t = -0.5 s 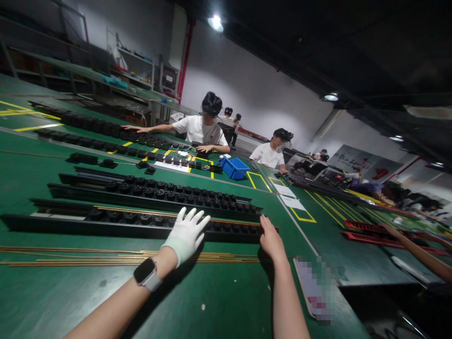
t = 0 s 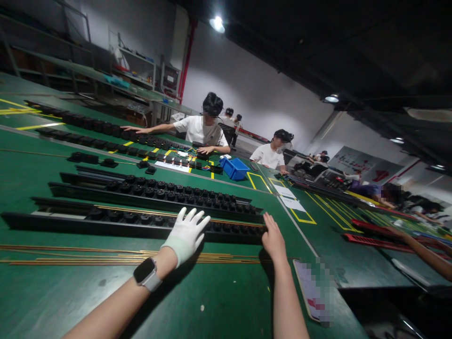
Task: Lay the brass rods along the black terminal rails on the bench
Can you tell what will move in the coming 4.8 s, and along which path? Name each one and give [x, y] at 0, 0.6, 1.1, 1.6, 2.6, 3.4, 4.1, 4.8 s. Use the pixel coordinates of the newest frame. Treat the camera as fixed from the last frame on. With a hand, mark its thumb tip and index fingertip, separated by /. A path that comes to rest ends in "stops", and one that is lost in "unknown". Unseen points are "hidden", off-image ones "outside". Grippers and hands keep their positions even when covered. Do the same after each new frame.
brass rod: [181, 217] [190, 217] [189, 217] [186, 219] [184, 220] stops
left hand: [204, 232]/[210, 218] [201, 223]/[205, 207] [177, 231]/[180, 212] [176, 231]/[180, 213] [121, 204]/[127, 197] [121, 204]/[126, 204] stops
right hand: [268, 235]/[262, 213] [222, 238]/[215, 218] [222, 238]/[215, 218] [198, 231]/[194, 207] [180, 238]/[176, 211] [128, 235]/[130, 203] [146, 225]/[155, 202] [161, 219]/[171, 203]

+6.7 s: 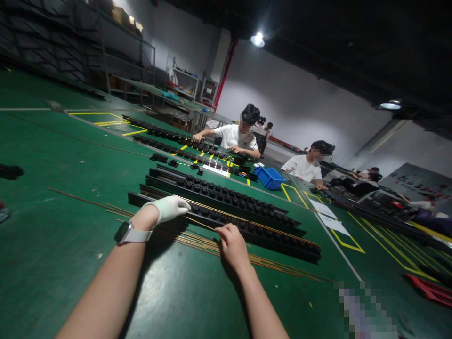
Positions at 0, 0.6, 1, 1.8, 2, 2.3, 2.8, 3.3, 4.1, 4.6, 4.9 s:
brass rod: [213, 229] [211, 259] [215, 263] [211, 260] stops
long brass rod: [189, 235] [189, 235] [189, 235] [189, 235] [189, 235] [189, 235] [193, 236] [196, 239] [200, 242] [208, 228] [214, 214]
left hand: [189, 211]/[190, 213] [184, 214]/[188, 212] [184, 224]/[189, 221] [194, 234]/[198, 233] [194, 238]/[198, 238] [196, 241]/[198, 241] [198, 242]/[200, 241] [200, 244]/[202, 244] [199, 249]/[202, 248] [210, 233]/[207, 234] [213, 219]/[207, 223]
right hand: [223, 234]/[215, 231] [207, 258]/[209, 258] [216, 256]/[216, 257] [221, 248]/[219, 249] [221, 247]/[219, 248] [221, 247]/[219, 247] [220, 246]/[218, 248] [221, 246]/[220, 247] [220, 248]/[219, 249] [235, 236]/[233, 238] [242, 228]/[241, 229]

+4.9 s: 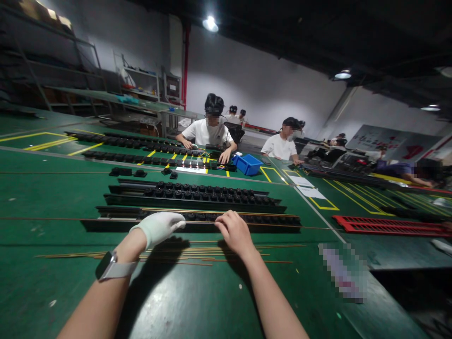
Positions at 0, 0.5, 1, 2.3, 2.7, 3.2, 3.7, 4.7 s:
long brass rod: [166, 221] [171, 213] [174, 213] [175, 212] [174, 213] [175, 209] [178, 211] [178, 212]
left hand: [185, 223]/[182, 228] [189, 216]/[192, 209] [188, 217]/[191, 206] [188, 217]/[190, 207] [188, 217]/[190, 208] [188, 215]/[191, 209] [186, 217]/[191, 213] [186, 218]/[190, 215]
right hand: [218, 223]/[217, 224] [226, 217]/[222, 215] stops

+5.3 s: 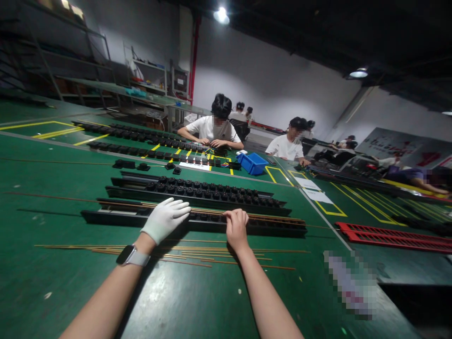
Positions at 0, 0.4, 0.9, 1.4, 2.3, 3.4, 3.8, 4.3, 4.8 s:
left hand: [187, 215]/[192, 212] [186, 215]/[191, 212] [183, 215]/[191, 212] [180, 215]/[190, 213] [184, 215]/[191, 210] [208, 225]/[210, 208] stops
right hand: [230, 217]/[224, 216] [230, 215]/[226, 210] [232, 217]/[228, 214] [231, 216]/[229, 214] [232, 216]/[229, 215] [324, 221]/[318, 212] [328, 229]/[317, 219] [323, 229]/[313, 221] [320, 231]/[314, 223]

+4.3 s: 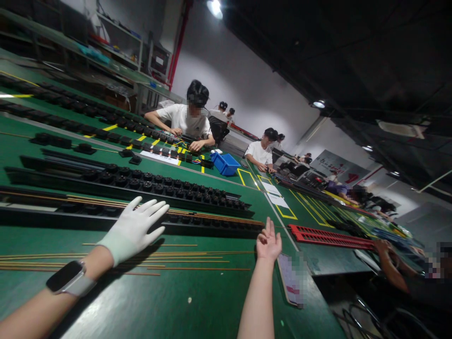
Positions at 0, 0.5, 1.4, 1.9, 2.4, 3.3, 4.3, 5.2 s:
long brass rod: [124, 207] [123, 207] [124, 208] [124, 208] [124, 209] [124, 208] [120, 207] [114, 207]
right hand: [278, 233]/[271, 225] [276, 235]/[272, 227] [260, 230]/[257, 219] [250, 228]/[250, 216] [242, 228]/[242, 215] [232, 227]/[229, 215] [220, 219]/[212, 227] [191, 223]/[194, 210]

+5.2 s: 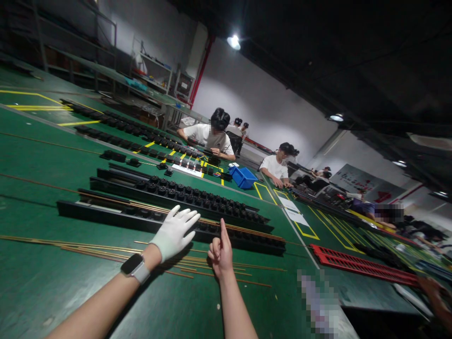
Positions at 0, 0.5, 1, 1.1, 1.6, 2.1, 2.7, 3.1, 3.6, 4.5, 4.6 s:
left hand: [194, 230]/[202, 217] [193, 230]/[201, 217] [194, 230]/[201, 216] [193, 230]/[201, 216] [194, 226]/[196, 209] [179, 211]/[176, 195] [148, 199]/[143, 184] [153, 201]/[151, 188] [160, 203]/[159, 188] [178, 212]/[181, 204] [177, 212]/[180, 204]
right hand: [222, 231]/[221, 220] [209, 228]/[211, 216] [197, 232]/[204, 216] [197, 233]/[204, 216] [198, 236]/[204, 216] [199, 237]/[204, 216] [199, 237]/[204, 216] [199, 237]/[204, 216] [199, 237]/[204, 216] [196, 236]/[202, 215] [191, 236]/[198, 214]

